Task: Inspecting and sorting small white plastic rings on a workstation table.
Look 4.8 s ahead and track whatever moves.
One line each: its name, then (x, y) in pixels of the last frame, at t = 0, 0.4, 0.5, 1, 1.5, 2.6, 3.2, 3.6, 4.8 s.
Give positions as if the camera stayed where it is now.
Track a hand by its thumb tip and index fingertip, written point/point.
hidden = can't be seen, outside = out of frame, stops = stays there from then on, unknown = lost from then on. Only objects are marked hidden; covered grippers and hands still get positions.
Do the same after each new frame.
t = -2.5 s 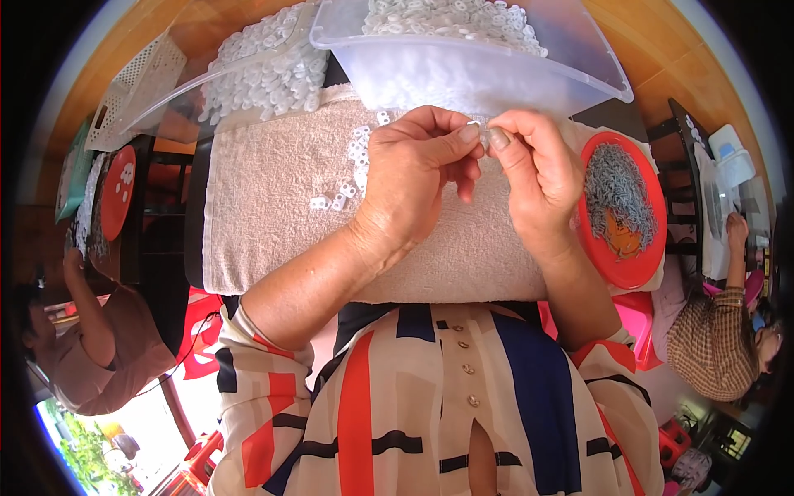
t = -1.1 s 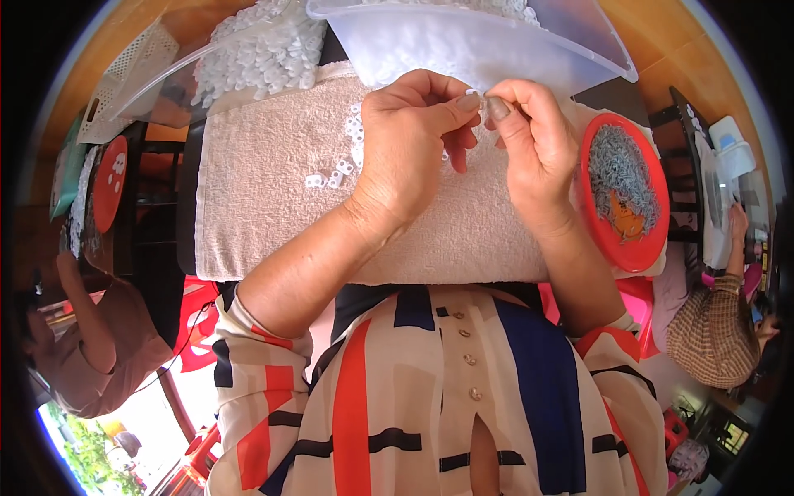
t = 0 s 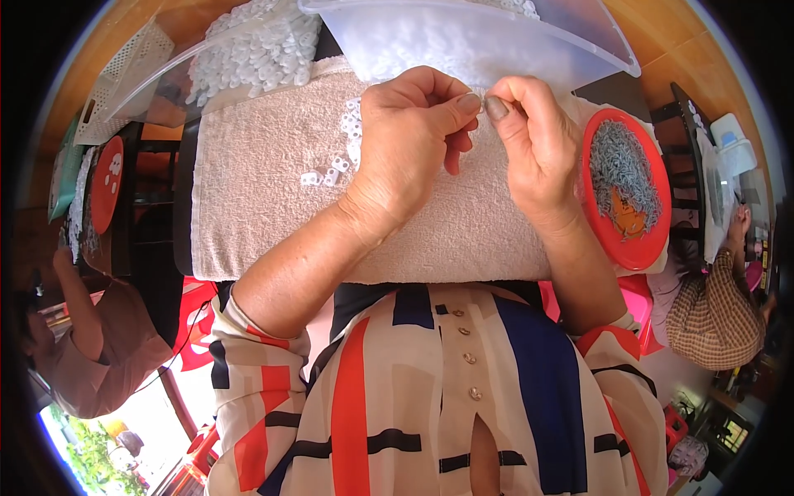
right hand: (499, 102)/(500, 96) (493, 103)/(497, 104) (492, 102)/(497, 104) (494, 96)/(490, 95) (496, 94)/(493, 91) (491, 90)/(487, 88) (490, 94)/(491, 87) (482, 99)/(483, 97) (489, 101)/(488, 101)

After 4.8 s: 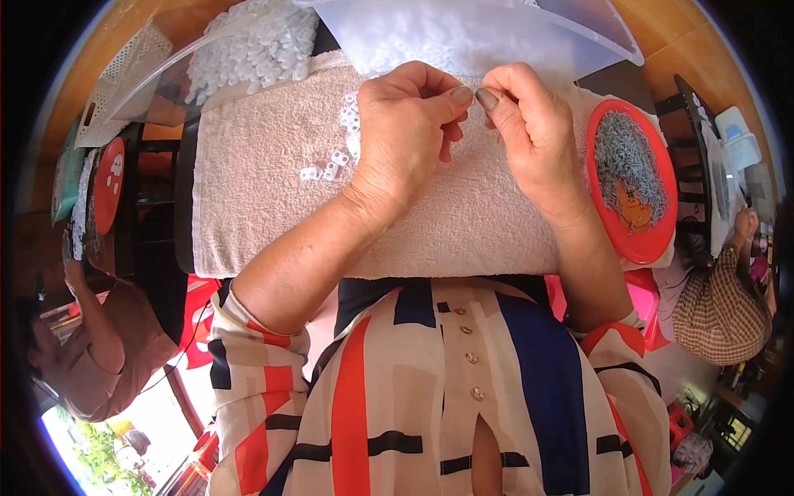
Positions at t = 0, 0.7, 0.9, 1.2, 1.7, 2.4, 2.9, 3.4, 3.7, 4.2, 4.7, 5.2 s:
thin metal wire spring: hidden hidden (475, 81) (474, 78) hidden hidden hidden (433, 25) (440, 35) (445, 47) (449, 53) (450, 54)
left hand: (467, 91)/(464, 98) (461, 87)/(461, 98) (461, 79)/(461, 87) (462, 80)/(461, 88) (461, 83)/(459, 93) (425, 31)/(428, 44) (367, 3)/(368, 14) (411, 28)/(410, 42) (419, 39)/(419, 47) (426, 46)/(432, 59) (431, 49)/(436, 61) (437, 55)/(437, 67)
right hand: (490, 92)/(489, 91) (479, 93)/(476, 97) (486, 83)/(482, 84) (488, 81)/(490, 73) (480, 91)/(481, 88) (500, 77)/(493, 73) (455, 129)/(434, 117) (468, 111)/(454, 101) (464, 131)/(450, 118) (477, 122)/(470, 111) (470, 120)/(460, 112) (488, 110)/(476, 98)

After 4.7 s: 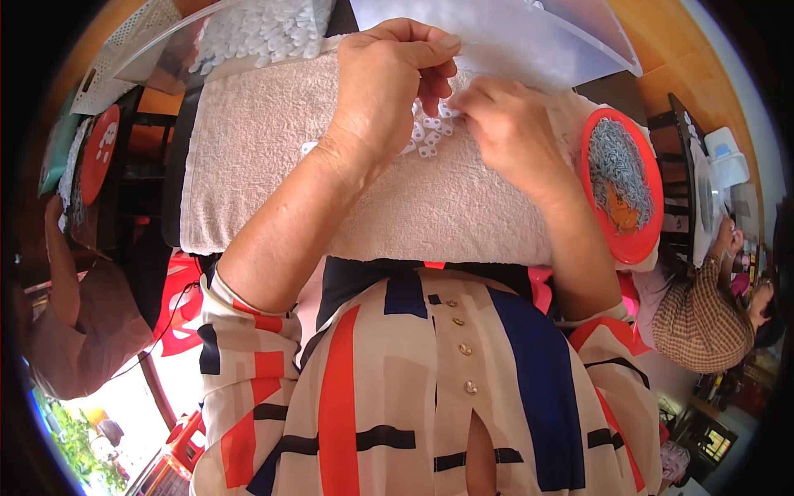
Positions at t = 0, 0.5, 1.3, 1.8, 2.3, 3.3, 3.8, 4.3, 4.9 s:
thin metal wire spring: (466, 46) (467, 47) (486, 74) hidden hidden hidden hidden hidden hidden
white oval plastic cord lock shell: hidden hidden (501, 75) (493, 82) (490, 84) (489, 76) (460, 78) (456, 78) (465, 76)
left hand: (450, 39)/(453, 52) (455, 46)/(453, 57) (466, 60)/(466, 66) (478, 79)/(478, 84) (484, 86)/(478, 89) (475, 81)/(477, 85) (441, 74)/(451, 80) (445, 71)/(451, 81) (453, 72)/(455, 87)
right hand: (475, 113)/(466, 105) (492, 106)/(482, 93) (510, 75)/(501, 56) (503, 82)/(496, 61) (503, 89)/(491, 62) (493, 80)/(489, 64) (464, 84)/(461, 75) (457, 85)/(458, 77) (477, 87)/(480, 65)

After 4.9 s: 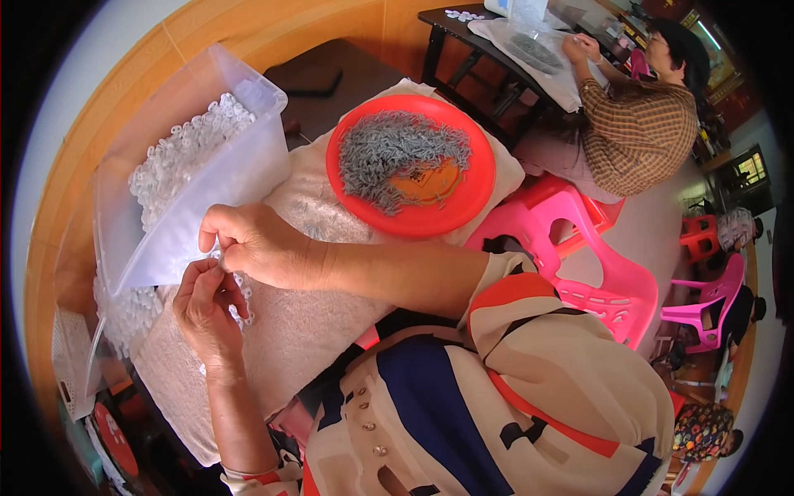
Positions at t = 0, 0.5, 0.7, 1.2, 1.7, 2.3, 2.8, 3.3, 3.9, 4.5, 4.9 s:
white oval plastic cord lock shell: (217, 257) (217, 256) (218, 253) (214, 259) (226, 260) (224, 242) (222, 241) (217, 243) (218, 250) (216, 260) (217, 261)
left hand: (210, 263)/(224, 264) (207, 263)/(224, 265) (208, 260)/(224, 260) (205, 271)/(219, 272) (216, 265)/(231, 265) (231, 256)/(218, 238) (229, 255)/(216, 239) (220, 252)/(214, 245) (206, 258)/(203, 250) (216, 264)/(215, 253) (223, 268)/(214, 255)
right hand: (228, 255)/(213, 244) (229, 251)/(213, 237) (224, 247)/(212, 234) (227, 261)/(210, 247) (229, 249)/(217, 237) (225, 232)/(214, 218) (224, 225)/(212, 213) (222, 236)/(215, 230) (222, 242)/(223, 241) (220, 249)/(225, 263) (217, 246)/(227, 259)

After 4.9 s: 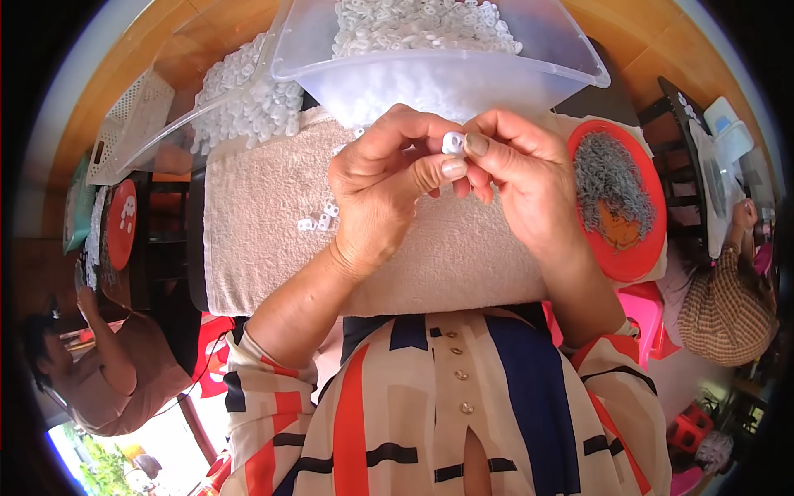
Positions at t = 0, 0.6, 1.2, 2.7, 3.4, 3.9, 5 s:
white oval plastic cord lock shell: (454, 144) (451, 159) (447, 152) hidden (439, 130) (448, 135) (468, 126)
left hand: (460, 157)/(457, 137) (471, 181)/(468, 145) (461, 170)/(453, 141) (381, 159)/(382, 153) (430, 135)/(433, 134) (428, 143)/(436, 146) (434, 150)/(433, 152)
right hand: (472, 132)/(461, 150) (470, 144)/(465, 160) (467, 138)/(457, 160) (454, 122)/(450, 125) (454, 131)/(447, 130) (452, 146)/(443, 129) (478, 124)/(464, 114)

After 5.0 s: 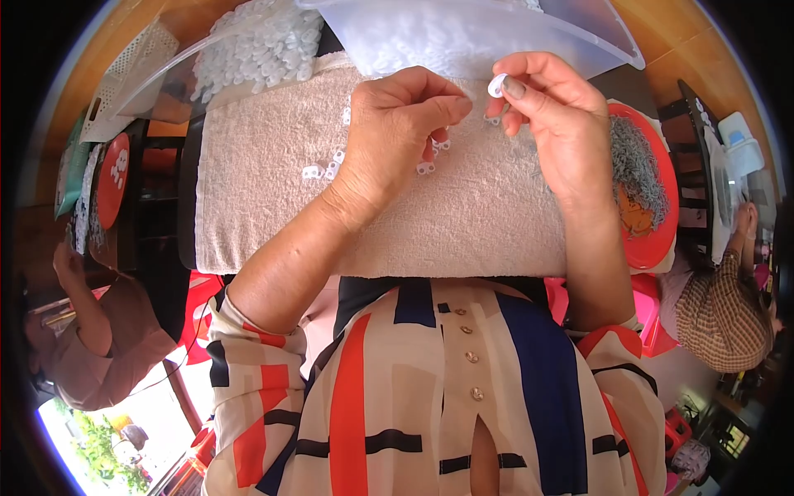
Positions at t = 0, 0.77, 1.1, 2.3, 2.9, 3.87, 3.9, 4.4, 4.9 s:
white oval plastic cord lock shell: (498, 86) (481, 137) stops
left hand: (462, 103)/(459, 107) (445, 95)/(443, 102) (446, 97)/(444, 106) (440, 84)/(447, 92) (443, 88)/(447, 93) (446, 92)/(452, 97) stops
right hand: (513, 81)/(498, 70) (486, 99)/(480, 88) (485, 100)/(477, 91) (507, 119)/(496, 118) (512, 116)/(504, 110) (511, 110)/(499, 104) (510, 110)/(499, 104) (508, 111)/(498, 107) (517, 107)/(503, 100)

